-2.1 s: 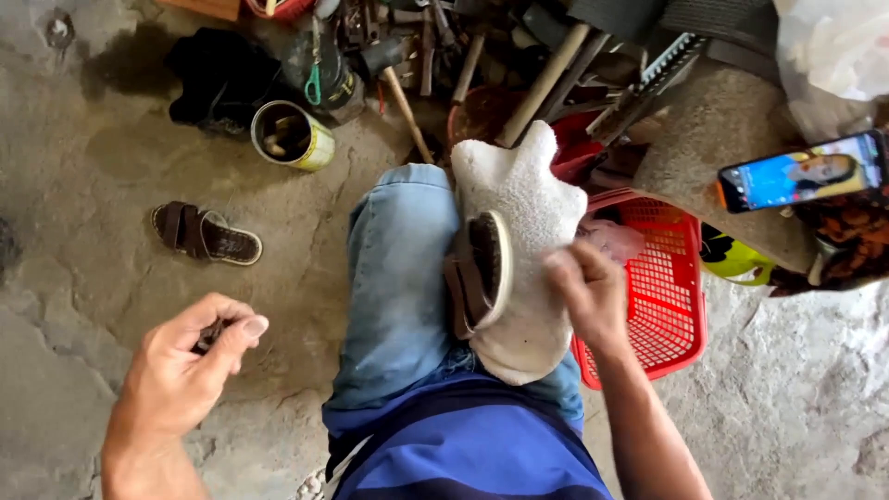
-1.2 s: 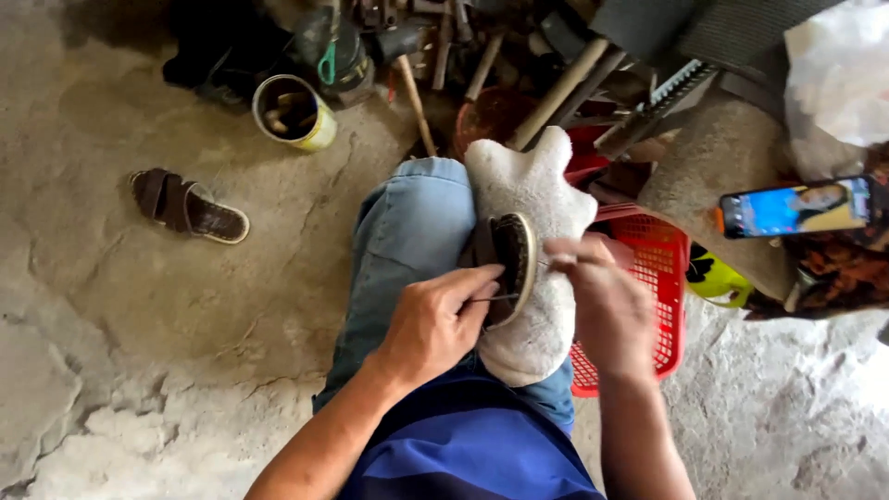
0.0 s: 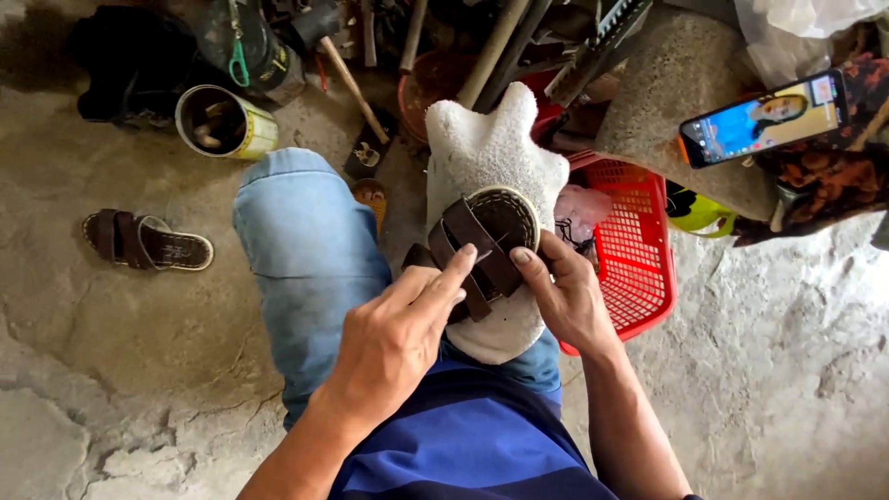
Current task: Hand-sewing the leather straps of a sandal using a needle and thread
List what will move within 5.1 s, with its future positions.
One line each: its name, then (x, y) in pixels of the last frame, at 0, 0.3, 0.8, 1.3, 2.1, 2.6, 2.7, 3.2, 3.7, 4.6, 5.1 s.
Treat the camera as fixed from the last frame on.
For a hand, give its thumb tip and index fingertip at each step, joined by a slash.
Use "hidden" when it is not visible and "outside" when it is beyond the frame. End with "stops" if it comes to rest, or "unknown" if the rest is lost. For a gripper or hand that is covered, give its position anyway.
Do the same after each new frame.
brown leather strap sandal: (479, 250) (474, 249) (480, 244) (477, 248) (444, 235) (452, 227) (452, 226) (437, 268) (425, 269) (439, 269) (426, 267)
stitching awl needle: (481, 277) (489, 268) (498, 253) (478, 258) hidden hidden hidden (424, 253) (428, 251) (413, 255) (405, 256)
left hand: (459, 296)/(466, 249) (467, 297)/(476, 265) (475, 284)/(493, 262) (442, 293)/(468, 278) (436, 266)/(464, 233) (437, 263)/(477, 233) (439, 255)/(471, 236) (411, 262)/(418, 256) (417, 254)/(404, 264) (435, 251)/(420, 259) (413, 260)/(388, 263)
right hand: (519, 253)/(512, 261) (514, 264)/(524, 280) (529, 253)/(525, 266) (494, 268)/(520, 281) (467, 257)/(489, 270) (466, 260)/(491, 268) (463, 262)/(491, 270) (552, 245)/(559, 223) (484, 283)/(479, 257) (469, 258)/(459, 244) (478, 259)/(471, 220)

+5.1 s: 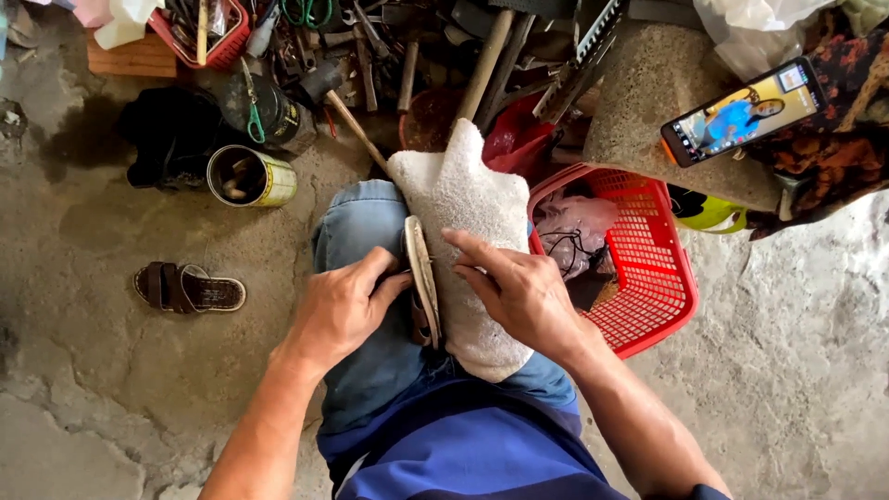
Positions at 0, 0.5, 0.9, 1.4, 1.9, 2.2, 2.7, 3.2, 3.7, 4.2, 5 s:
brown leather strap sandal: (422, 282) (424, 280) (416, 286) (425, 277) (443, 266) (456, 260) (461, 263) (458, 264) (460, 273) (465, 262) (479, 262)
stitching awl needle: (400, 274) (329, 307) (390, 286) (396, 299) (384, 297) (422, 289) (420, 290) (409, 317) (204, 356) (425, 305) (465, 327)
left hand: (408, 276)/(385, 282) (367, 298)/(331, 319) (378, 272)/(368, 310) (383, 292)/(387, 314) (419, 287)/(423, 297) (421, 303)/(413, 323) (402, 287)/(410, 286) (432, 318)/(431, 330) (226, 348)/(226, 342) (414, 294)/(431, 281) (447, 299)/(467, 279)
right hand: (463, 269)/(451, 234) (463, 286)/(447, 280) (453, 290)/(437, 262) (416, 263)/(415, 259) (449, 273)/(436, 231) (467, 261)/(480, 225) (471, 270)/(495, 276) (472, 283)/(494, 285) (576, 256)/(582, 261) (475, 261)/(469, 255) (484, 321)/(491, 269)

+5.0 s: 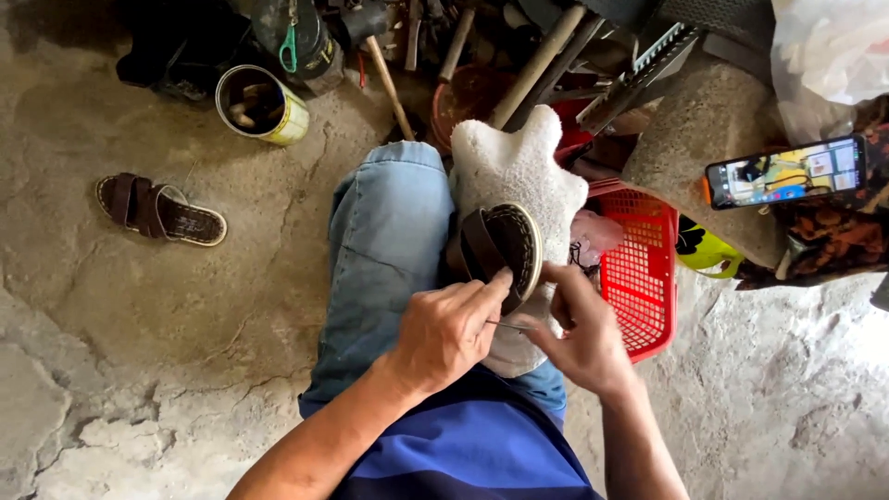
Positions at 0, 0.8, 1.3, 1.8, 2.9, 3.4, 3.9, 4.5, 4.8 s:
brown leather strap sandal: (497, 257) (511, 254) (529, 281) (511, 285) (474, 296) (476, 289) (477, 296) (451, 297) (449, 295)
stitching awl needle: (506, 325) (499, 292) (495, 269) (569, 239) (485, 238) (499, 219) hidden hidden hidden
left hand: (490, 292)/(517, 277) (457, 289)/(477, 252) (467, 314)/(476, 274) (530, 276)/(561, 244) (438, 258)/(476, 243) (459, 234)/(500, 223) (467, 244)/(499, 233) (441, 244)/(450, 246) (453, 240)/(459, 239)
right hand: (514, 321)/(534, 270) (561, 281)/(559, 282) (599, 263)/(580, 263) (582, 260)/(573, 262) (490, 273)/(512, 264) (491, 258)/(512, 240) (487, 266)/(508, 246) (535, 249)/(546, 219) (534, 288)/(531, 286)

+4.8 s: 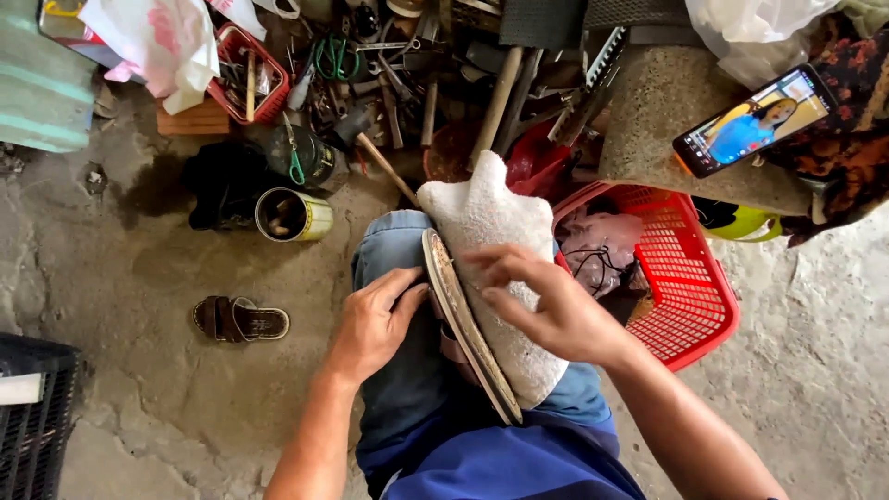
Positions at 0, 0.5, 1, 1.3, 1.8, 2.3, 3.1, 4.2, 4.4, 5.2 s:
brown leather strap sandal: (465, 328) (469, 325) (474, 322) (470, 323) (469, 334) (472, 339) (490, 313) (503, 310) (499, 313) (466, 318)
stitching awl needle: hidden hidden (385, 299) (358, 324) (394, 291) (410, 285) (454, 277) (479, 241) (469, 260) hidden
left hand: (423, 279)/(431, 276) (439, 279)/(438, 270) (417, 307)/(371, 324) (383, 318)/(358, 344) (398, 288)/(384, 323) (382, 272)/(401, 320) (450, 286)/(451, 316) (468, 256)/(475, 254) (478, 275)/(485, 283) (294, 314)/(283, 291)
right hand: (485, 300)/(485, 299) (467, 276)/(462, 255) (473, 268)/(467, 254) (472, 296)/(464, 291) (428, 291)/(414, 256) (434, 259)/(436, 253) (487, 258)/(498, 254) (516, 272)/(520, 274) (501, 274)/(512, 276) (618, 281)/(597, 276)

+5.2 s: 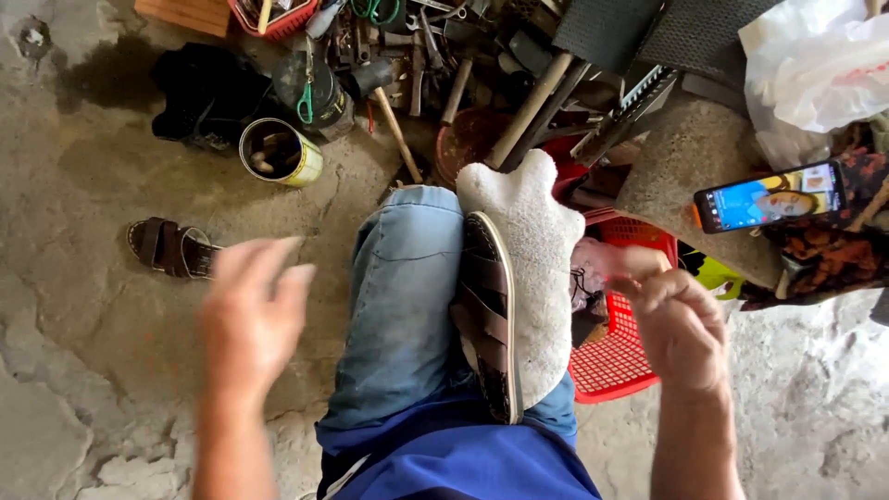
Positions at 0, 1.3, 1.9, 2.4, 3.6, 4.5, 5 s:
brown leather strap sandal: (488, 317) (513, 305) (543, 312) (552, 301) (591, 334) (563, 331) (516, 337)
stitching awl needle: hidden (516, 311) (566, 279) (553, 294) hidden (523, 276) (464, 290)
left hand: (303, 270)/(295, 241) (511, 296)/(523, 276) (532, 317)/(556, 282) (522, 324)/(543, 295) (534, 295)/(551, 266) (515, 295)/(520, 270) (463, 303)/(472, 292)
right hand: (651, 317)/(644, 310) (543, 299)/(570, 327) (578, 300)/(557, 294) (583, 299)/(569, 288) (597, 280)/(568, 282) (563, 295)/(574, 304) (487, 312)/(514, 305)

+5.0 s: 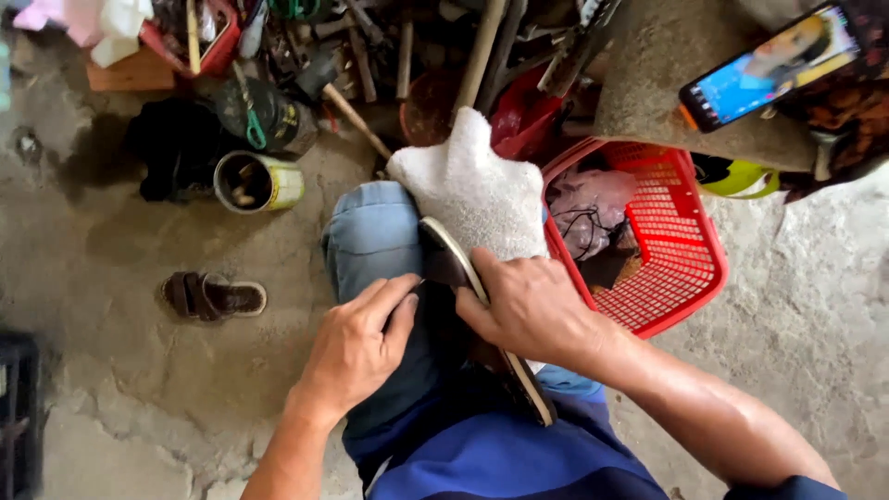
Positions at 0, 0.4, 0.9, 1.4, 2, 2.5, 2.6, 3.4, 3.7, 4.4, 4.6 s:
brown leather strap sandal: (479, 319) (487, 313) (488, 322) (478, 351) (486, 361) (477, 363) (478, 359) (472, 355) (484, 385) (480, 336) (483, 334)
stitching awl needle: (418, 283) hidden hidden hidden hidden (443, 258) (441, 258) (363, 333) (372, 327) (390, 323) (435, 241)
left hand: (419, 298)/(428, 283) (414, 286)/(418, 268) (419, 283)/(426, 281) (403, 291)/(405, 296) (419, 286)/(413, 296) (420, 295)/(414, 301) (422, 292)/(411, 300) (376, 345)/(349, 369) (384, 333)/(364, 359) (432, 320)/(421, 324) (426, 269)/(432, 234)
right hand: (455, 297)/(486, 280) (452, 287)/(474, 278) (447, 284)/(472, 272) (584, 199)/(598, 168) (496, 296)/(485, 307) (498, 258)/(479, 223) (495, 255)/(475, 220) (461, 278)/(455, 255) (407, 322)/(412, 306) (466, 336)/(471, 328) (479, 340)/(481, 333)

